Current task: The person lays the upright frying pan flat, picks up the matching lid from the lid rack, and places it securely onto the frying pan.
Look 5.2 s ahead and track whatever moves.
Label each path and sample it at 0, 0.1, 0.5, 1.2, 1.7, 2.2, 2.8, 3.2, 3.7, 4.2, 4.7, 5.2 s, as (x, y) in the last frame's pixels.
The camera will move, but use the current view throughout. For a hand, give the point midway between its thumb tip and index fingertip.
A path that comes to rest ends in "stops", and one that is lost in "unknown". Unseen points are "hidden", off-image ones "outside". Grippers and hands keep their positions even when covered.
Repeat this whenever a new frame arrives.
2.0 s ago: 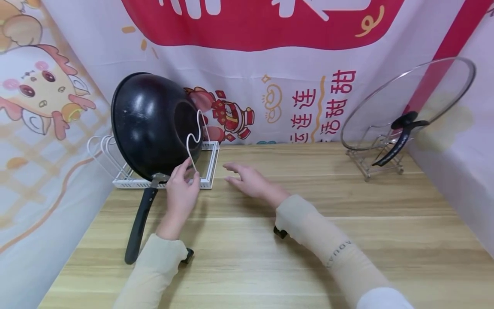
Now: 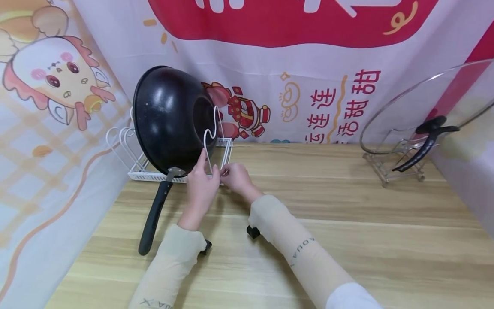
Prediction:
black frying pan: (174, 122) (174, 122) (174, 122) (179, 123) (184, 124) (186, 124) (187, 125) (187, 124) (189, 125) stops
white wire pan rack: (180, 159) (180, 159) (180, 159) (185, 160) (187, 161) (189, 161) (189, 161) (190, 161) (192, 162) stops
left hand: (206, 156) (206, 156) (207, 157) (213, 158) (217, 159) (219, 159) (221, 159) (221, 161) (223, 162) stops
right hand: (216, 177) (216, 177) (216, 178) (220, 179) (224, 180) (226, 180) (228, 179) (227, 180) (229, 182) (229, 184) stops

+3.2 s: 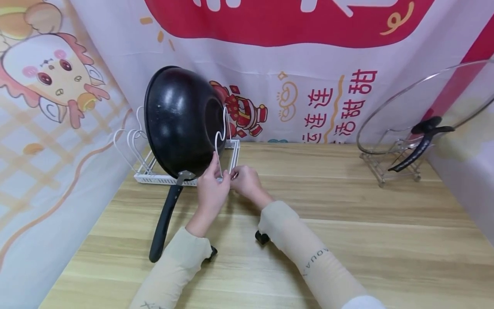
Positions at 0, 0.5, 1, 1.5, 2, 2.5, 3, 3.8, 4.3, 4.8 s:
black frying pan: (184, 124) (185, 125) (187, 126) (188, 126) (188, 126) (190, 126) (193, 126) stops
left hand: (218, 160) (220, 162) (220, 163) (221, 164) (222, 164) (223, 165) (226, 164) (229, 165) stops
right hand: (224, 180) (226, 182) (226, 183) (227, 185) (229, 186) (230, 186) (233, 186) stops

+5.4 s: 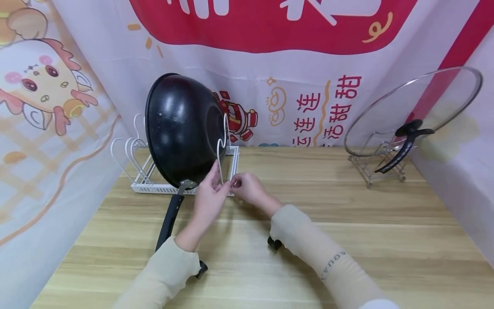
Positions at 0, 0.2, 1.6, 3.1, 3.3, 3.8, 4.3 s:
left hand: (220, 170) (220, 170) (222, 173) (200, 188) (190, 189) (165, 194) (151, 197)
right hand: (226, 189) (227, 188) (235, 192) (225, 207) (223, 210) (216, 216) (209, 225)

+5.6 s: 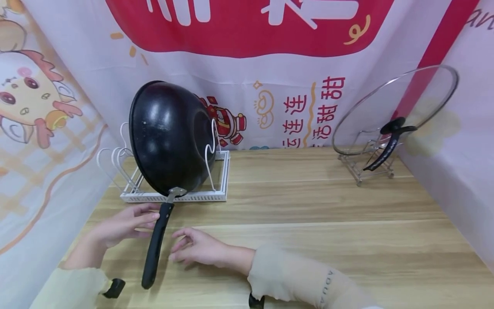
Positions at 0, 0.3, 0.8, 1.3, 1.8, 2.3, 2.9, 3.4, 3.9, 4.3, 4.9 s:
right hand: (167, 247) (158, 253) (152, 257) (146, 260) (145, 258) stops

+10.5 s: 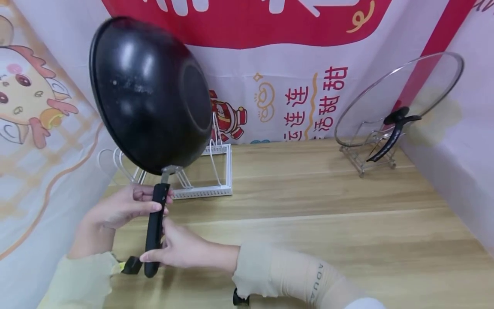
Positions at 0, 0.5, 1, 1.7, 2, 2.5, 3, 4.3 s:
black frying pan: (152, 97) (162, 94) (165, 90) (171, 84) (176, 80) (185, 75) (204, 72) (234, 76)
left hand: (163, 203) (163, 198) (164, 198) (165, 196) (167, 195) (169, 193) (178, 189) (204, 185)
right hand: (144, 240) (140, 238) (140, 236) (139, 240) (140, 240) (140, 240) (149, 242) (172, 251)

